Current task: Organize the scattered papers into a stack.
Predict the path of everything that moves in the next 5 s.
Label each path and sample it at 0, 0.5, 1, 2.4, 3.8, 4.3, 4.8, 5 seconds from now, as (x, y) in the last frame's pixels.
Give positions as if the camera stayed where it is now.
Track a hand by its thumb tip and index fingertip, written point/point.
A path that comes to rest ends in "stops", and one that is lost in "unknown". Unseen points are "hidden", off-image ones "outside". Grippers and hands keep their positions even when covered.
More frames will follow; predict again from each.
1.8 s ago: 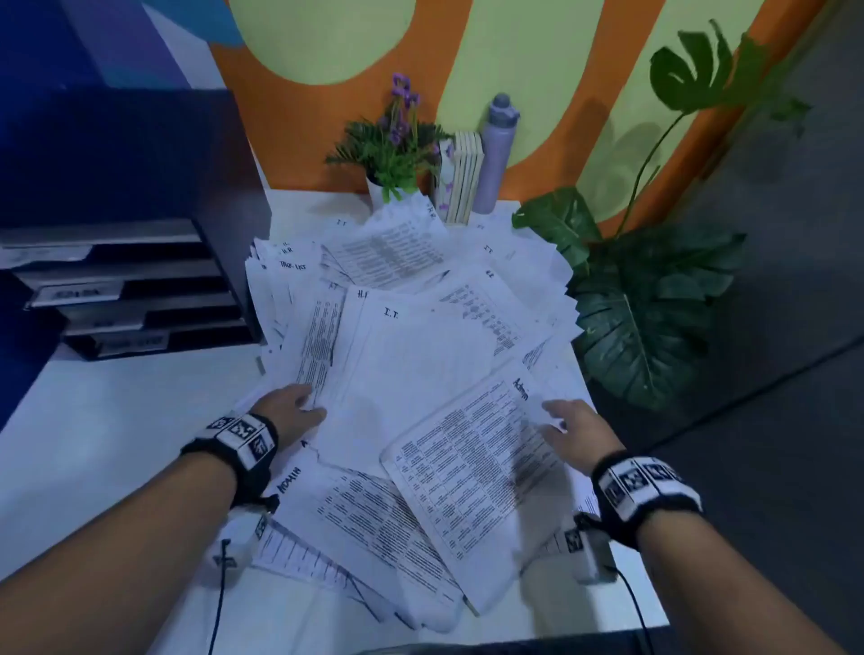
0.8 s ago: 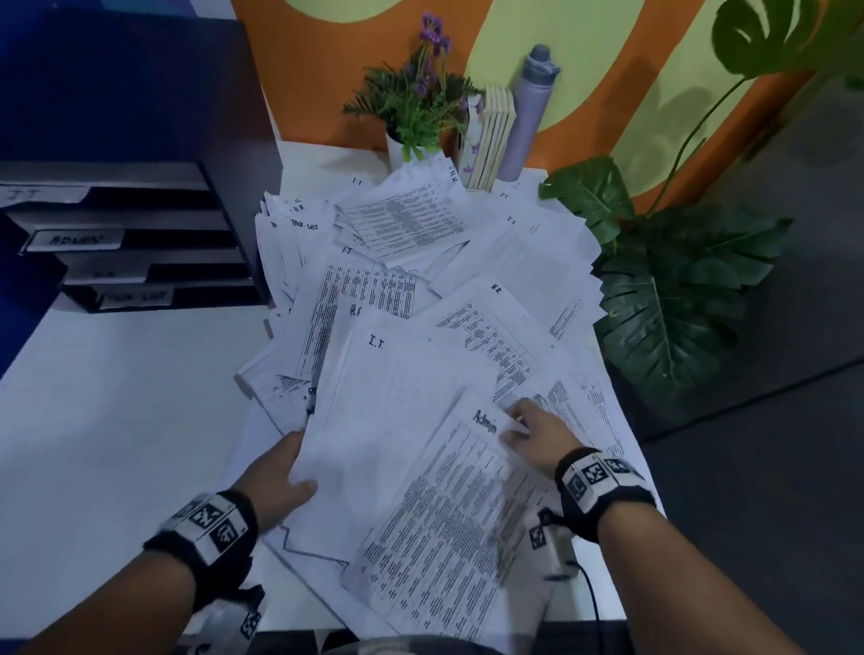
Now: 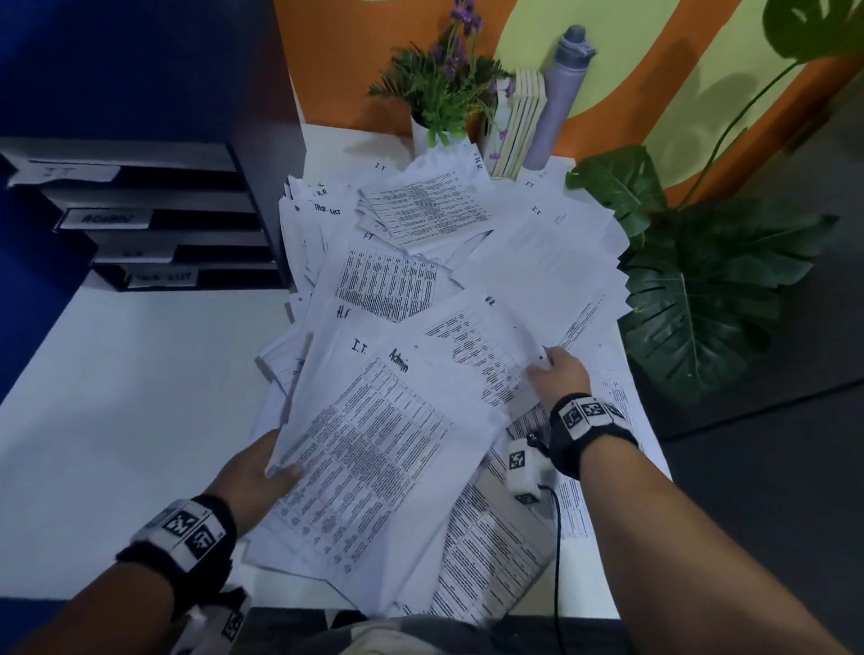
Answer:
paper stack with Admin sheet on top: (367, 470) (281, 386) (412, 443) (420, 481) hidden (417, 361) (406, 327) (399, 345)
left hand: (303, 465)/(305, 433) (224, 410)/(219, 389) (375, 481)/(352, 449) (332, 458)/(343, 434) unknown
right hand: (538, 366)/(536, 367) (562, 363)/(563, 343) (468, 427)/(492, 391) (463, 452)/(465, 408) unknown

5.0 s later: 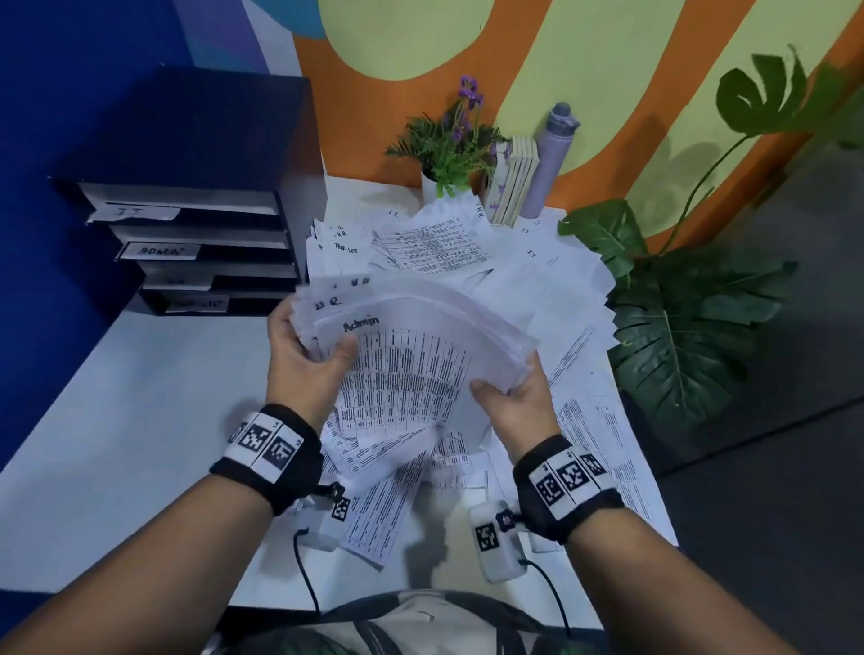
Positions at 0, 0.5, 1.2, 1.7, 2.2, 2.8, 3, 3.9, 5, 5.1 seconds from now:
paper stack with Admin sheet on top: (409, 367) (404, 376) (417, 370) (325, 356) (169, 427) (146, 420) stops
paper stack with faint I.T. sheet on top: (540, 297) (540, 297) (540, 297) (540, 297) (540, 297) (540, 297) (540, 297) (504, 334) (533, 309) (526, 301)
left hand: (354, 326)/(308, 293) (328, 282)/(318, 266) (354, 386)/(341, 358) (218, 413)/(217, 403) (84, 483)/(33, 473) (312, 340)/(291, 326) (332, 328)/(301, 321) (335, 365)/(321, 321) (285, 415)/(274, 400) (276, 408)/(273, 402)
right hand: (473, 383)/(486, 336) (464, 386)/(474, 347) (456, 385)/(466, 361) (380, 351)/(386, 333) (381, 399)/(372, 389) (538, 379)/(532, 369) (571, 364)/(577, 354) (545, 392)/(545, 372) (613, 347)/(606, 329) (608, 345)/(604, 329)

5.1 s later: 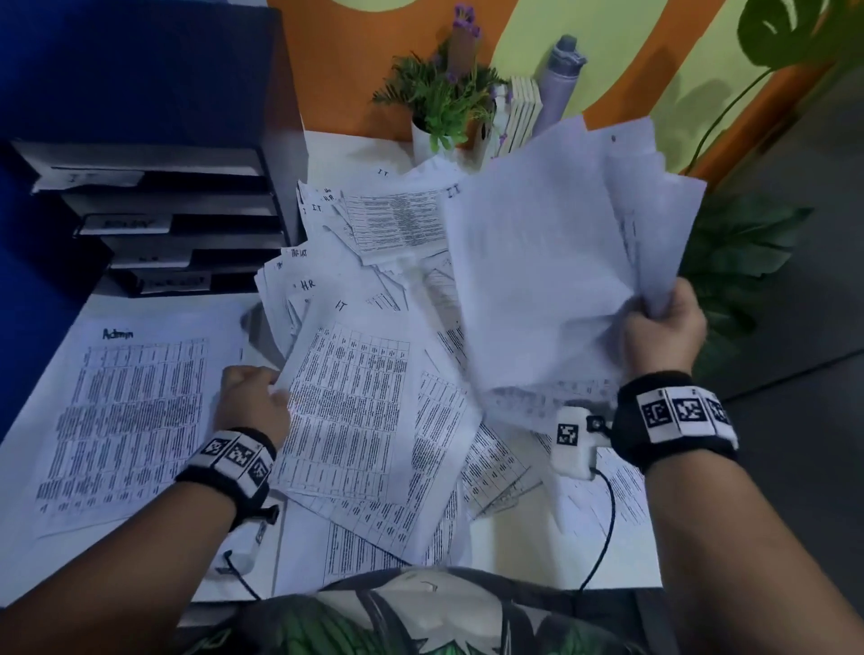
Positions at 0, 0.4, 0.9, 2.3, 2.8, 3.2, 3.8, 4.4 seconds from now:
paper stack with faint I.T. sheet on top: (551, 263) (407, 401) (380, 440) (380, 471) (398, 296) (398, 349) (410, 337) (415, 332)
left hand: (279, 393)/(275, 387) (298, 427)/(297, 411) (326, 431)/(311, 398) (320, 419)/(313, 382) (301, 313)/(290, 284) (343, 324)/(319, 292) (333, 343)/(321, 294) (350, 324)/(341, 301)
right hand: (640, 307)/(637, 290) (490, 412)/(490, 405) (468, 409)/(464, 425) (442, 434)/(450, 399) (479, 331)/(490, 302) (484, 295)/(495, 205) (482, 354)/(490, 298) (499, 332)/(531, 252)

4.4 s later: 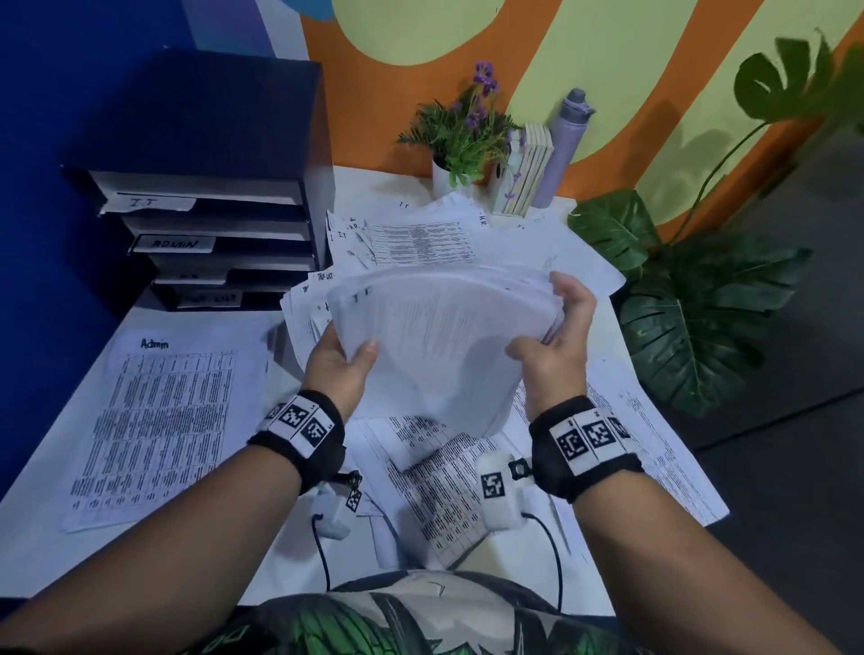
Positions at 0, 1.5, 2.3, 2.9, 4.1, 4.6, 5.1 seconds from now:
paper stack with faint I.T. sheet on top: (439, 344) (178, 419) (149, 425) stops
paper stack with H.R. table sheet on top: (641, 425) (641, 425) (641, 425) (641, 425) (551, 420) (563, 431) (543, 458)
paper bunch with I.T. text sheet on top: hidden hidden hidden hidden (412, 419) (434, 430) (384, 431)
left hand: (374, 339)/(367, 318) (160, 413)/(127, 373) (357, 373)/(339, 374) (353, 406)/(330, 373) (357, 435)/(345, 425) (381, 450)/(374, 444) (311, 428)/(320, 419)
right hand: (512, 351)/(544, 278) (398, 413)/(386, 402) (540, 411)/(537, 363) (488, 345)/(469, 327) (596, 416)/(604, 413) (609, 437)/(627, 412) (587, 465)/(604, 439)

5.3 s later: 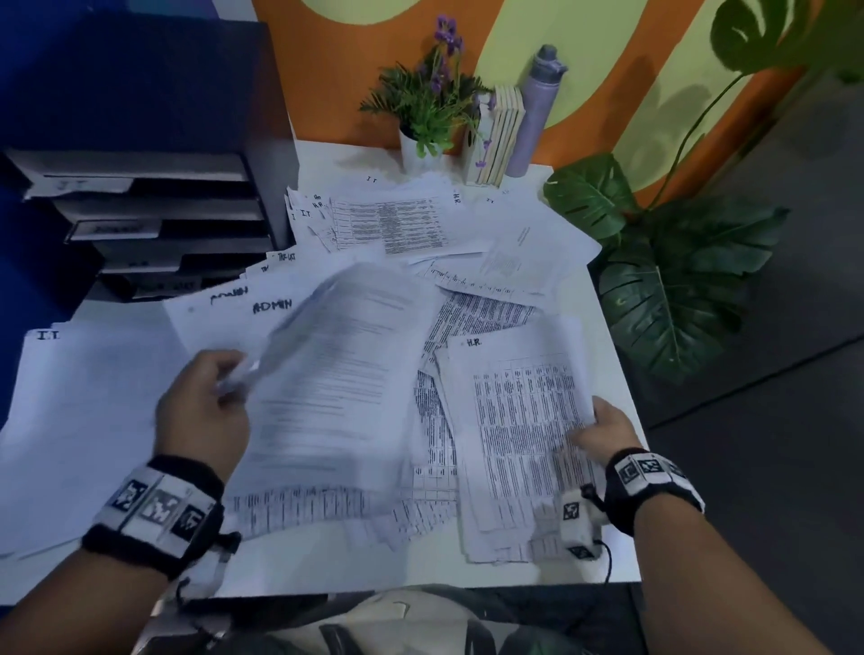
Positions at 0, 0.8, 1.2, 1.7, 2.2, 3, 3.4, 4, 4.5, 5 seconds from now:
paper stack with H.R. table sheet on top: (520, 439) (568, 297) (412, 372) (385, 365) (387, 323) (387, 321) (272, 350) (115, 426) (118, 405) (118, 405)
paper bunch with I.T. text sheet on top: (331, 385) (361, 372) (292, 406) hidden hidden hidden hidden hidden hidden hidden
paper bunch marked Task List: hidden hidden hidden hidden hidden hidden hidden (279, 305) (283, 291) (311, 298)
left hand: (234, 385)/(247, 366) (292, 387)/(274, 350) (294, 374)/(281, 383) (295, 359)/(258, 283) (316, 311)/(237, 240) (318, 334)/(305, 333) (196, 369)/(195, 346) (91, 394)/(13, 353) (294, 326)/(281, 315) (330, 349)/(310, 333)
right hand: (575, 436)/(570, 418) (634, 271)/(634, 255) (479, 356)/(481, 333) (437, 370)/(446, 334) (445, 327)/(475, 267) (419, 345)/(439, 321) (376, 346)/(368, 335) (401, 366)/(394, 356) (520, 321)/(530, 303) (522, 308)/(536, 278)

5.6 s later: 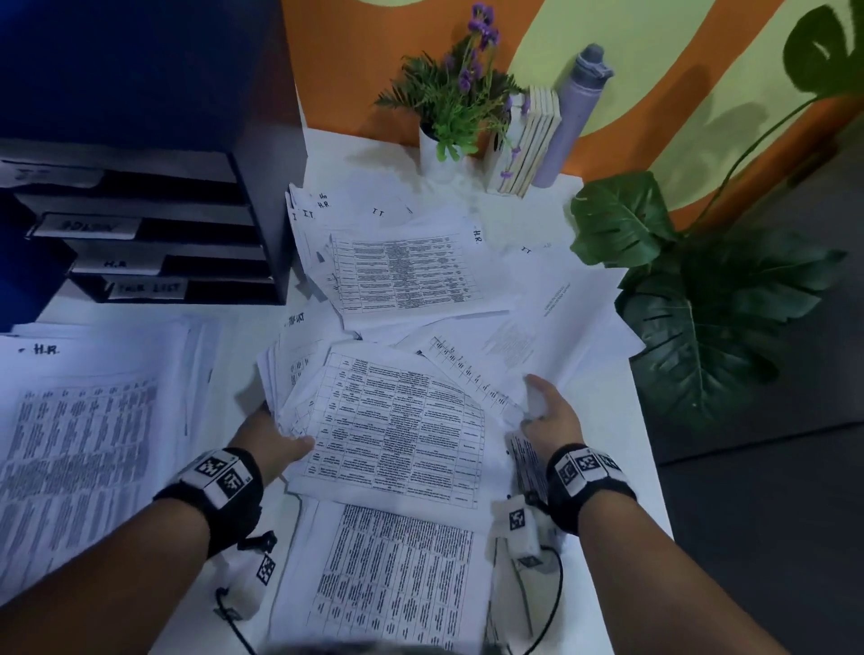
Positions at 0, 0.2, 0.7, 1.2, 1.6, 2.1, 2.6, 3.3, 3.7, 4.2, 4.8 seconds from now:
paper bunch marked Task List: (297, 362) (285, 380) (263, 415) (230, 351) (231, 283) (287, 428) hidden hidden hidden hidden hidden
bunch of mostly blank white sheets: (540, 331) (541, 354) (539, 354) (568, 341) (614, 267) (390, 435) (369, 437) (361, 449) (273, 428) (288, 434) (280, 433)
I.T. sheet with printed table: hidden hidden hidden hidden hidden (537, 365) (530, 351) (510, 284) (377, 433) (384, 456) (373, 457)
small bunch of printed sheets: hidden hidden hidden hidden hidden hidden hidden hidden (502, 377) (513, 399) (540, 375)
left hand: (311, 441)/(298, 411) (302, 476)/(293, 440) (266, 439)/(269, 443) (126, 337)/(152, 343) (116, 273)/(148, 287) (299, 386)/(276, 389) (300, 443)/(275, 409) (303, 429)/(290, 410) (293, 429)/(264, 397) (303, 446)/(292, 413) (296, 446)/(272, 424)
right hand: (534, 424)/(523, 377) (528, 453)/(537, 394) (546, 389)/(558, 395) (624, 401)/(621, 388) (706, 362)/(724, 351) (483, 452)/(471, 442) (542, 399)/(555, 402) (565, 352)/(586, 329) (506, 436)/(501, 423) (505, 445)/(511, 456) (599, 390)/(596, 392)

